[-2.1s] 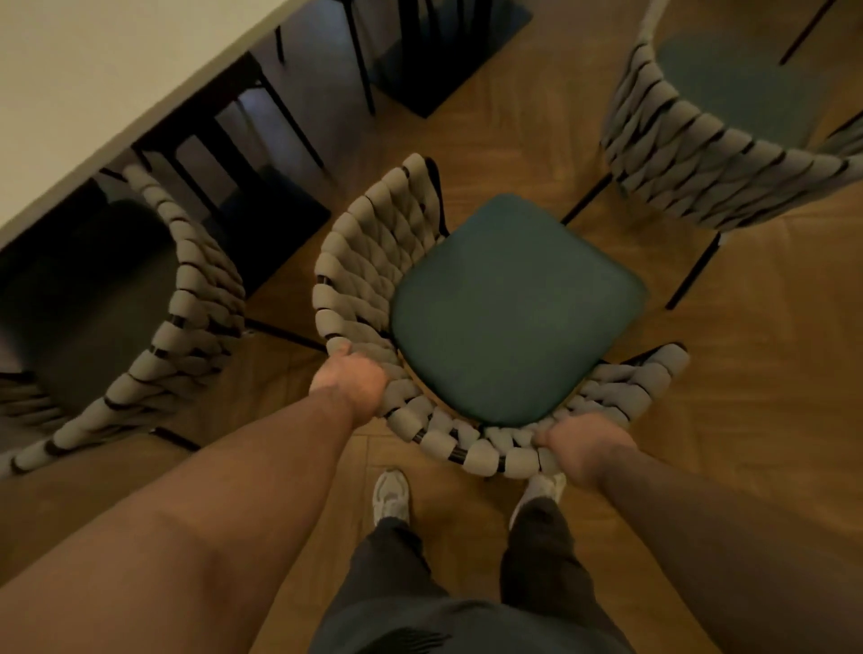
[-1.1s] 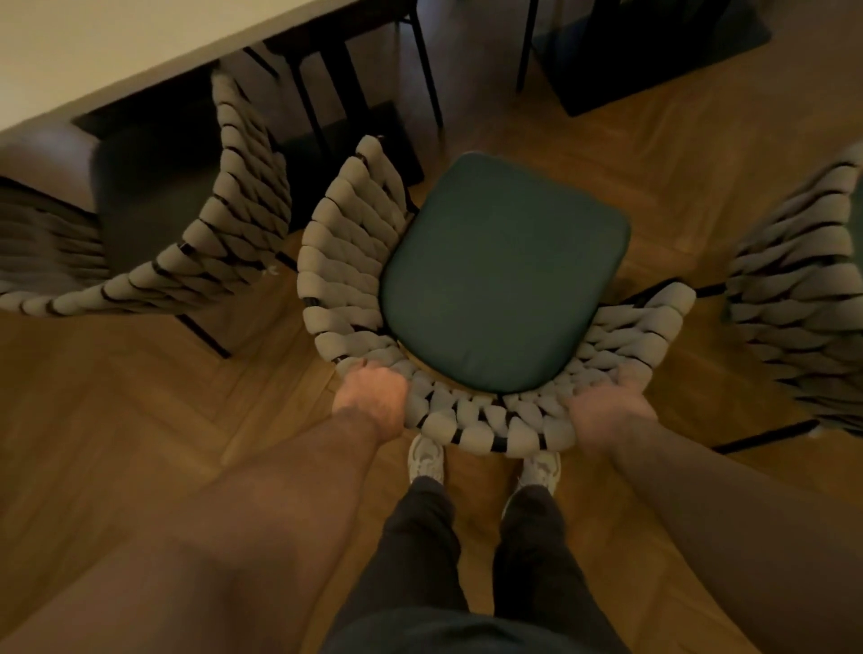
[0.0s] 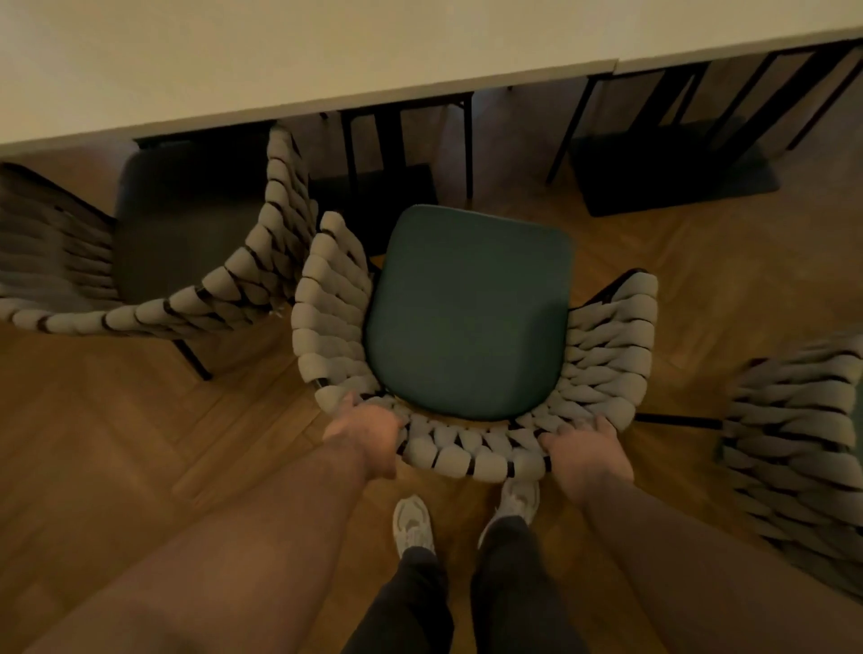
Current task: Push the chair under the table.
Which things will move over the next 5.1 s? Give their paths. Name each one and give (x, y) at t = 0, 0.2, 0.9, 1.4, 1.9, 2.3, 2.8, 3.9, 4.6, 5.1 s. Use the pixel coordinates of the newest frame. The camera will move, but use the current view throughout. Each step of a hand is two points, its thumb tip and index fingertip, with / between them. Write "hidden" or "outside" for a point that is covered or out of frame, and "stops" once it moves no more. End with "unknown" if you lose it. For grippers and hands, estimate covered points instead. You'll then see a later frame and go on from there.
green-seat woven chair: (469, 334) (466, 329) (443, 286) (451, 286) (456, 286) (457, 263) (456, 261) (435, 255) (429, 236) (423, 210)
left hand: (397, 463)/(398, 425) (390, 447)/(383, 425) (427, 385)/(406, 378) (356, 333)/(344, 310) (336, 313)/(308, 308) (320, 242)/(296, 238) (323, 255)/(280, 234) (382, 287)/(372, 279) (384, 266)/(382, 260) (415, 253)/(414, 249)
right hand: (563, 455)/(542, 426) (542, 456)/(510, 413) (557, 340)/(536, 332) (483, 373)/(463, 358) (439, 386)/(418, 356) (459, 349)/(430, 310) (433, 324)/(414, 303) (499, 267)/(482, 272) (498, 245)/(490, 249) (531, 262)/(517, 238)

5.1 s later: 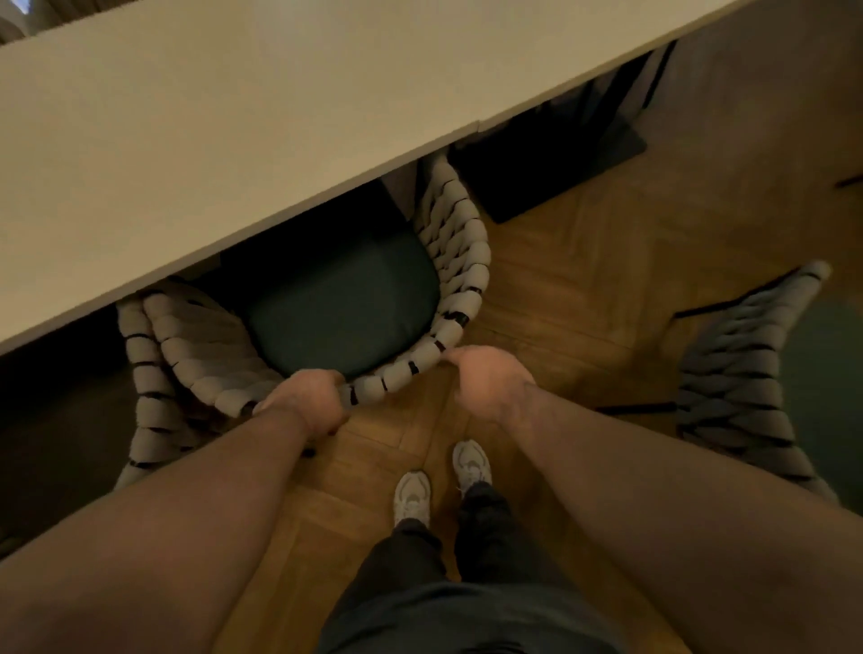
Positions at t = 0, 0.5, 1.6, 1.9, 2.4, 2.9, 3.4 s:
green-seat woven chair: (334, 297) (364, 282) stops
green-seat woven chair: (789, 398) (789, 398) (745, 413) (734, 415) (737, 403) (685, 326) (597, 261)
left hand: (346, 410)/(343, 402) (515, 436)/(532, 405) (821, 483)/(824, 468) (792, 473)/(792, 468) (804, 442)/(790, 444) (747, 356)/(742, 355) (715, 298)/(707, 298)
right hand: (467, 381)/(444, 353) (680, 501)/(673, 447) outside outside outside outside/(855, 403) (839, 269)/(806, 273)

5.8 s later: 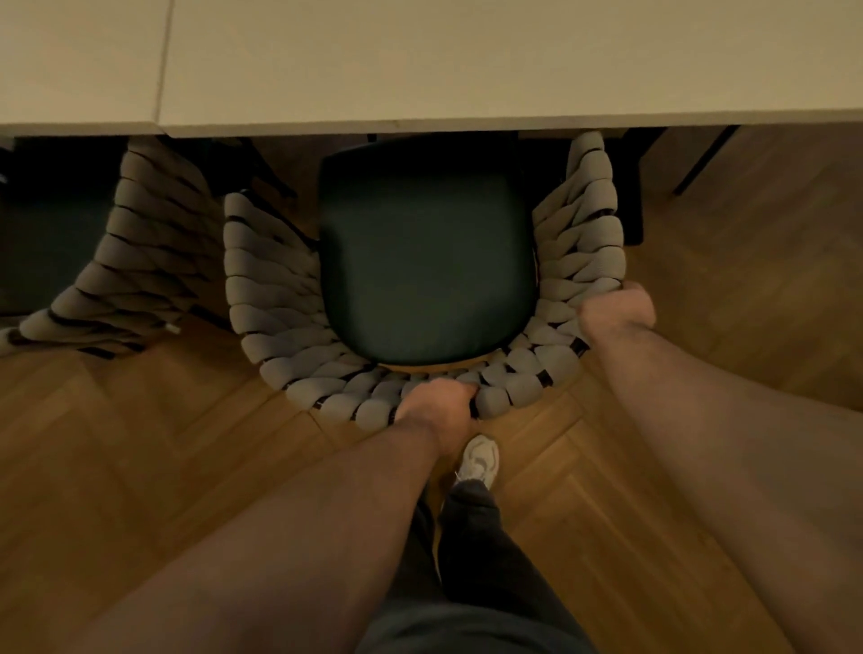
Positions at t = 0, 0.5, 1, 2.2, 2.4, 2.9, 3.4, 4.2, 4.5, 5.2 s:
green-seat woven chair: (429, 276) (430, 271) (433, 269) (426, 231) (535, 251) stops
left hand: (473, 413)/(475, 399) (380, 415)/(391, 393) (345, 390)/(351, 386) (386, 331)/(394, 318) (462, 340)/(477, 316) (832, 529)/(846, 495) outside outside outside outside
right hand: (593, 300)/(606, 292) (491, 371)/(508, 335) (493, 396)/(483, 383) (531, 373)/(521, 343) (613, 419)/(615, 388) outside outside outside outside outside

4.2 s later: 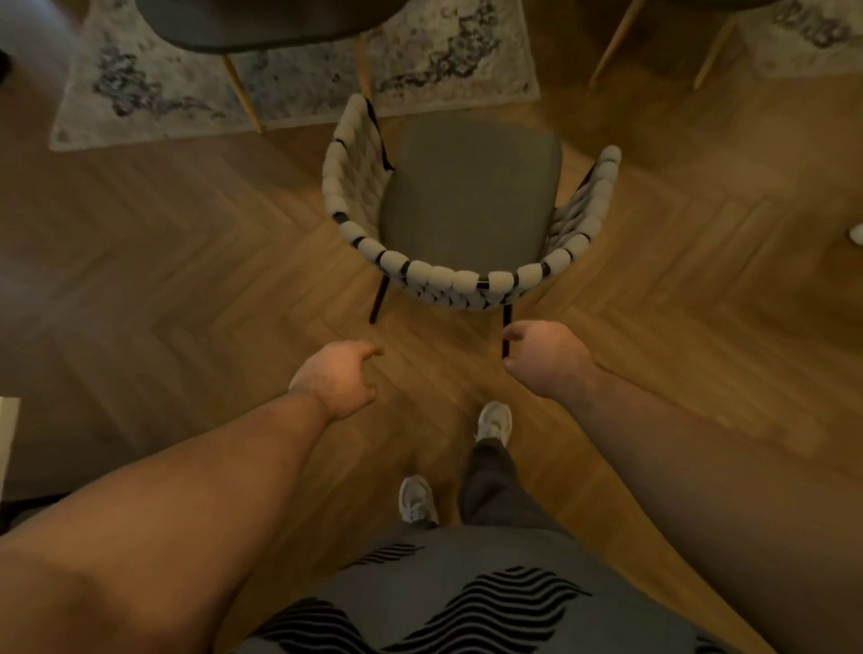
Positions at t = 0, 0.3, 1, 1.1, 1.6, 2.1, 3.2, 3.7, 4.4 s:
gray-seat woven chair: (469, 209) (469, 209) (471, 220) (473, 217) (466, 222) (423, 277) (309, 489) (243, 588) (218, 608)
left hand: (375, 388)/(380, 345) (400, 298)/(404, 261) (390, 263)/(402, 256) (391, 264)/(399, 257) (399, 288)/(402, 290) (415, 382)/(417, 383) (415, 622)/(411, 614) outside outside
right hand: (508, 358)/(502, 331) (512, 295)/(500, 274) (491, 288)/(483, 281) (490, 286)/(480, 278) (511, 295)/(488, 288) (522, 326)/(491, 331) (428, 463)/(415, 486) (341, 519)/(336, 536) (344, 560)/(323, 569)

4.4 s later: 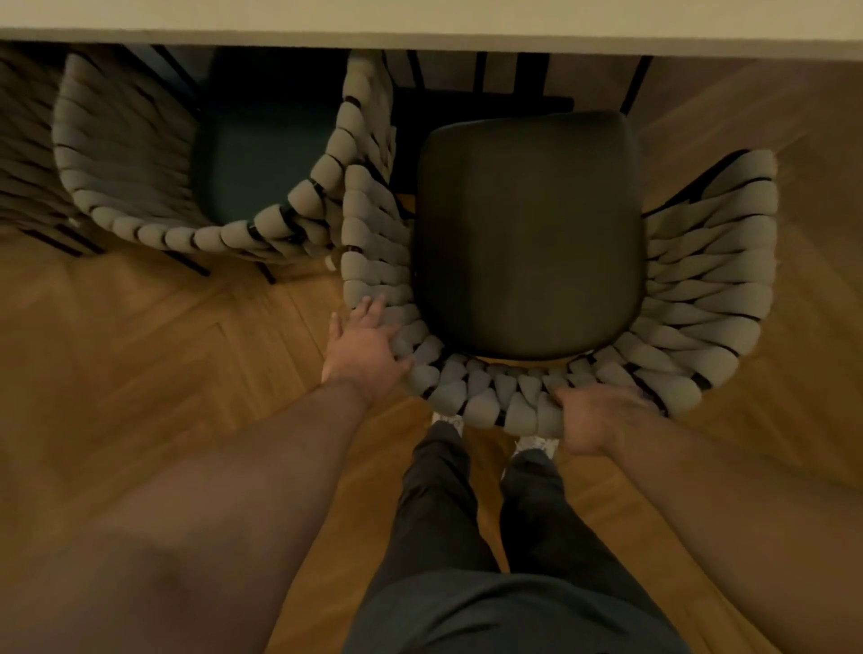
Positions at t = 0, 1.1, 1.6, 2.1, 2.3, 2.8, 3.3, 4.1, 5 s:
gray-seat woven chair: (533, 263) (509, 195) (513, 173) (535, 157) (543, 151) (548, 160) (567, 138) stops
left hand: (413, 354)/(403, 320) (365, 200)/(360, 184) (435, 312)/(434, 262) (445, 292)/(440, 265) (450, 279)/(447, 255) (446, 284)/(442, 254) (471, 278)/(467, 266) outside outside
right hand: (570, 433)/(552, 390) (450, 335)/(456, 310) (493, 350)/(504, 316) (557, 307)/(543, 306) (564, 293)/(551, 297) (560, 289)/(547, 294) (607, 313)/(594, 284) outside outside

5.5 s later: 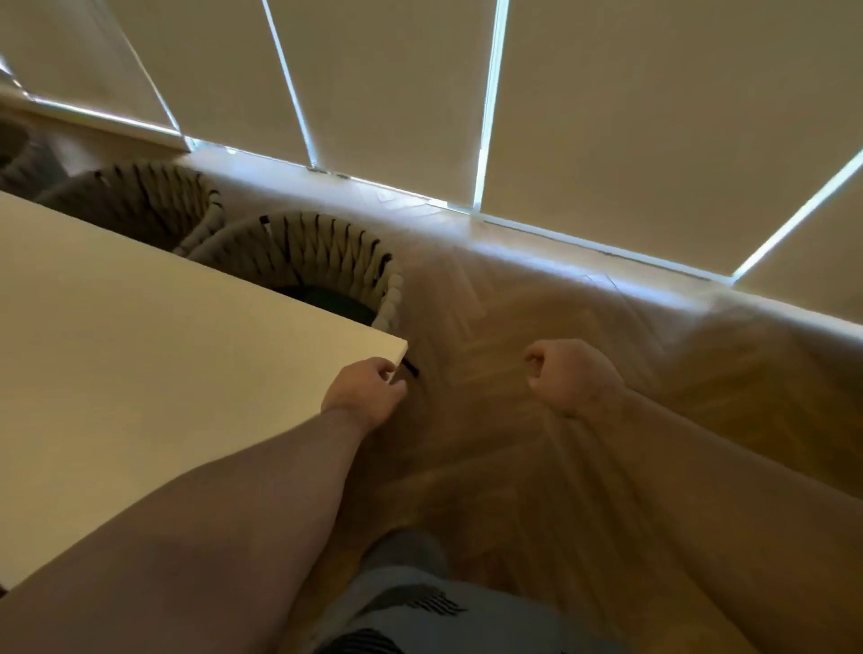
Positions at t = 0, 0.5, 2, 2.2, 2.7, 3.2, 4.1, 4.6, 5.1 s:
green-seat woven chair: (307, 274) (307, 274) (307, 274) (307, 274) (316, 281) (309, 298) (318, 290) (333, 303) (334, 306)
left hand: (404, 377)/(393, 364) (381, 264)/(366, 258) (348, 224)/(330, 242) (354, 218)/(338, 237) (387, 229)/(368, 256) (384, 259)/(381, 268) (393, 253)/(395, 259) (412, 266)/(411, 274) (407, 270)/(407, 275)
right hand: (530, 376)/(524, 356) (466, 228)/(452, 217) (325, 165)/(314, 176) (327, 172)/(317, 183) (342, 201)/(326, 221) (337, 228)/(336, 242) (348, 226)/(352, 241) (362, 236)/(364, 250) (357, 236)/(361, 250)

